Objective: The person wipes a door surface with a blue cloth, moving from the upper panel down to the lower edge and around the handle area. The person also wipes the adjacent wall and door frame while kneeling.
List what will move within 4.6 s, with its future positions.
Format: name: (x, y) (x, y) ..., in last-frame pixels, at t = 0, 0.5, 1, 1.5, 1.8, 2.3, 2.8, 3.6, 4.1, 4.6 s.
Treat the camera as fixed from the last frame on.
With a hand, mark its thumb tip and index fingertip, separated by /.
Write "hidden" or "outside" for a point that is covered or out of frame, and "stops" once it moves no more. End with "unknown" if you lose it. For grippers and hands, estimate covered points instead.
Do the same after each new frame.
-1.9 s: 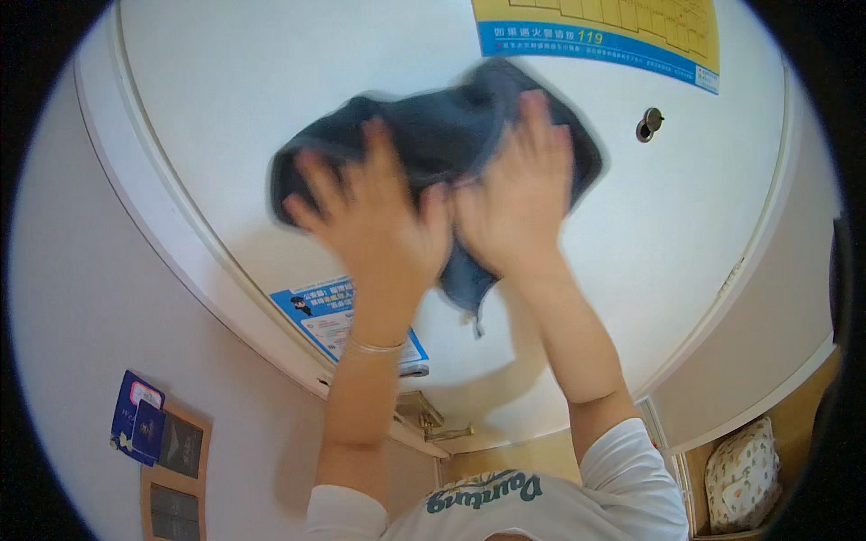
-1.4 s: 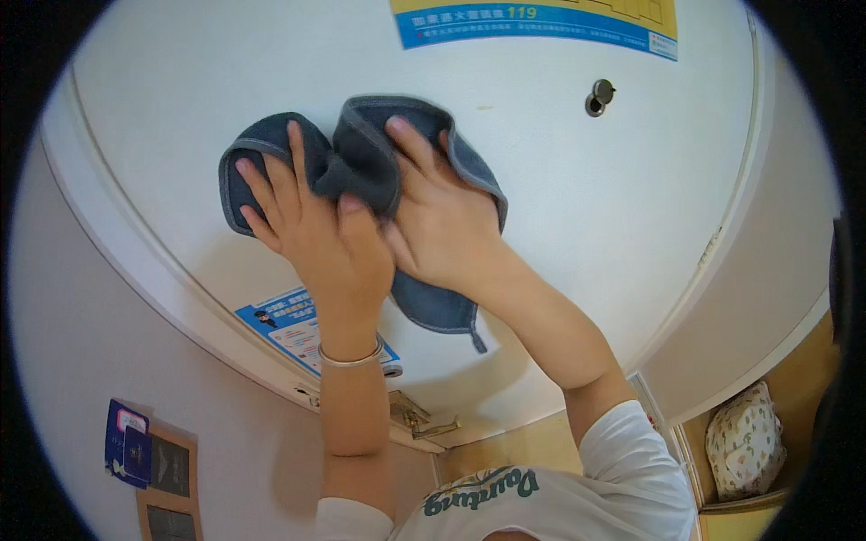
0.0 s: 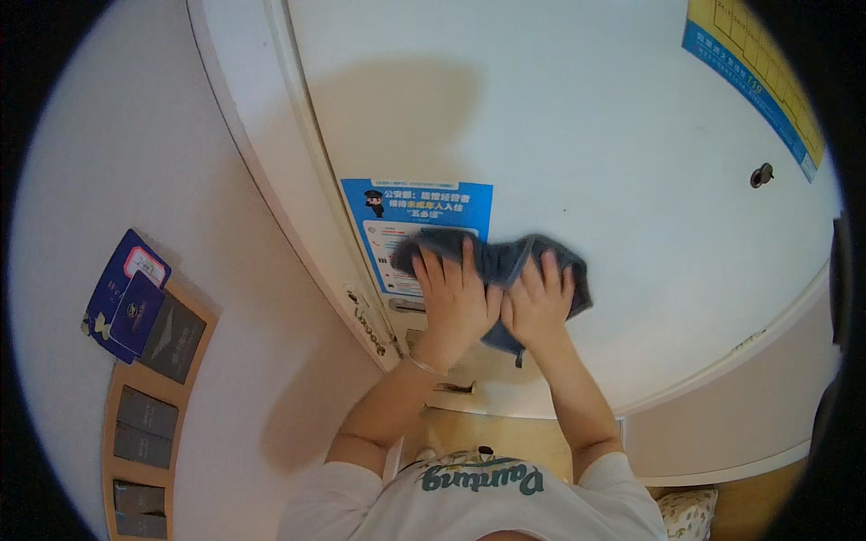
blue-gray cleaning cloth: (494, 275) (454, 300) (396, 254) (432, 319) (412, 330) (479, 341) (449, 317) (524, 255) (539, 322) (530, 338)
left hand: (493, 282)/(456, 233) (447, 309)/(412, 273) (396, 255)/(324, 232) (434, 327)/(414, 308) (394, 324)/(391, 312) (484, 352)/(455, 328) (445, 339)/(432, 309) (526, 272)/(508, 215) (533, 347)/(534, 302) (536, 361)/(516, 315)
right hand: (505, 285)/(509, 267) (463, 325)/(456, 300) (404, 285)/(400, 249) (441, 348)/(434, 328) (412, 363)/(410, 343) (486, 360)/(494, 334) (437, 338)/(430, 308) (526, 265)/(569, 241) (546, 311)/(584, 297) (538, 335)/(560, 318)

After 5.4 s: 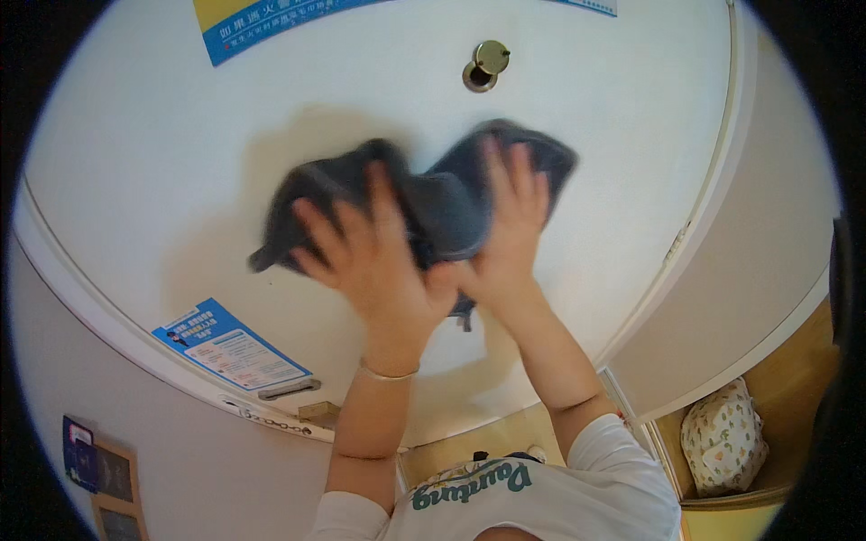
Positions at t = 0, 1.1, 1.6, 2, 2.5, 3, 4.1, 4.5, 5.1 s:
blue-gray cleaning cloth: (426, 206) (451, 103) (545, 88) (671, 101) (661, 159) (666, 162) (568, 315) (550, 256) (527, 301)
left hand: (455, 239)/(371, 167) (457, 138)/(412, 85) (551, 112)/(505, 58) (683, 113)/(670, 72) (655, 172)/(639, 140) (665, 183)/(656, 147) (561, 309)/(537, 296) (538, 237)/(502, 219) (542, 318)/(481, 296)
right hand: (440, 227)/(475, 187) (472, 141)/(462, 64) (570, 109)/(564, 70) (692, 111)/(685, 87) (670, 159)/(665, 132) (674, 157)/(685, 128) (589, 314)/(571, 317) (578, 270)/(560, 261) (558, 335)/(546, 305)

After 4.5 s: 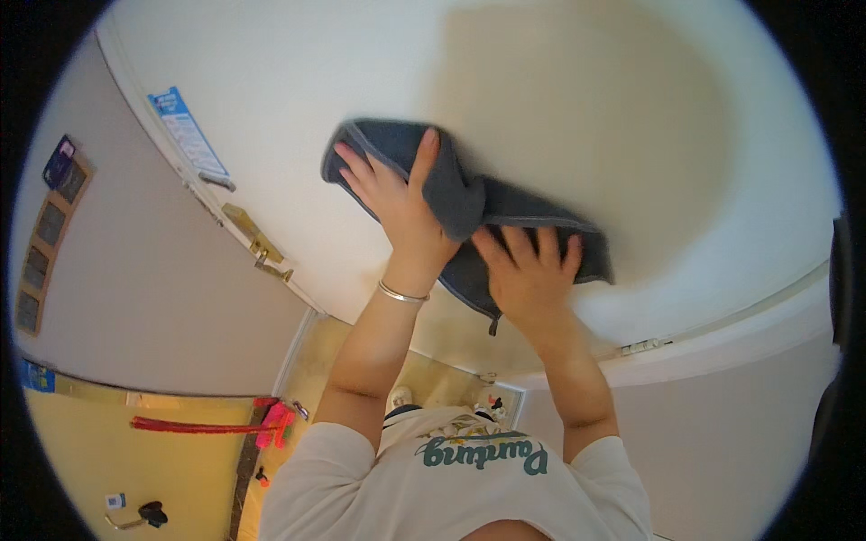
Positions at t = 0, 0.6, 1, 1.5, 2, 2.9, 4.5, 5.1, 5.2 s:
blue-gray cleaning cloth: (467, 214) (433, 246) (400, 269) (350, 220) (366, 282) (385, 293) (519, 340) (504, 321) (491, 328)
left hand: (474, 188)/(419, 132) (403, 261)/(384, 202) (379, 249)/(336, 239) (321, 197)/(279, 181) (336, 264)/(326, 270) (375, 267)/(339, 275) (525, 352)/(517, 326) (513, 322)/(478, 301) (494, 328)/(463, 313)
right hand: (499, 258)/(479, 229) (452, 307)/(463, 271) (423, 310)/(417, 283) (378, 272)/(374, 236) (378, 298)/(360, 279) (408, 322)/(401, 303) (525, 362)/(531, 351) (520, 358)/(522, 341) (516, 367)/(514, 352)

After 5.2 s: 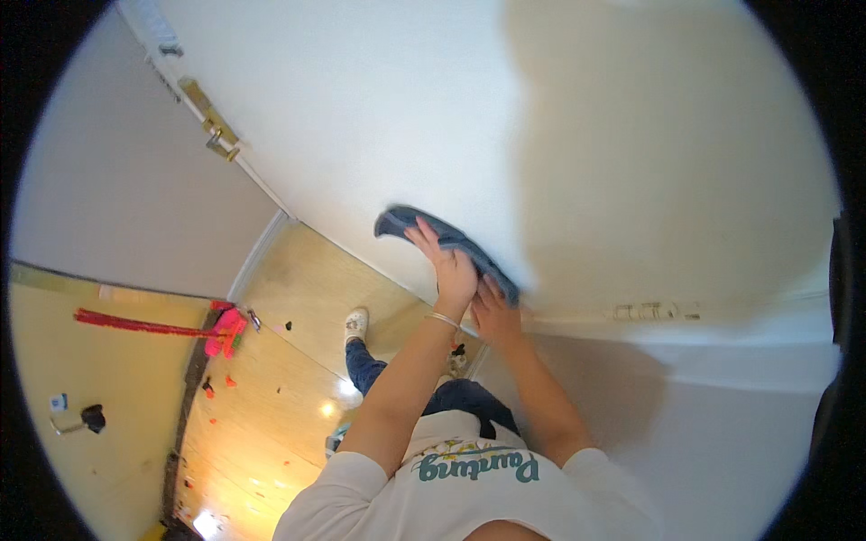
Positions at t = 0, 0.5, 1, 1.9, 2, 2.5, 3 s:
blue-gray cleaning cloth: (451, 246) (425, 206) (401, 241) (356, 221) (346, 202) (315, 201) (289, 174)
left hand: (453, 246)/(417, 219) (464, 206)/(414, 161) (393, 227)/(374, 224) (351, 207)/(337, 204) (352, 189)/(326, 180) (312, 186)/(300, 185) (299, 157)/(278, 152)
right hand: (474, 305)/(475, 284) (474, 278)/(483, 240) (423, 275)/(426, 241) (382, 253)/(385, 230) (378, 242)/(384, 218) (337, 228)/(342, 207) (308, 199)/(319, 176)

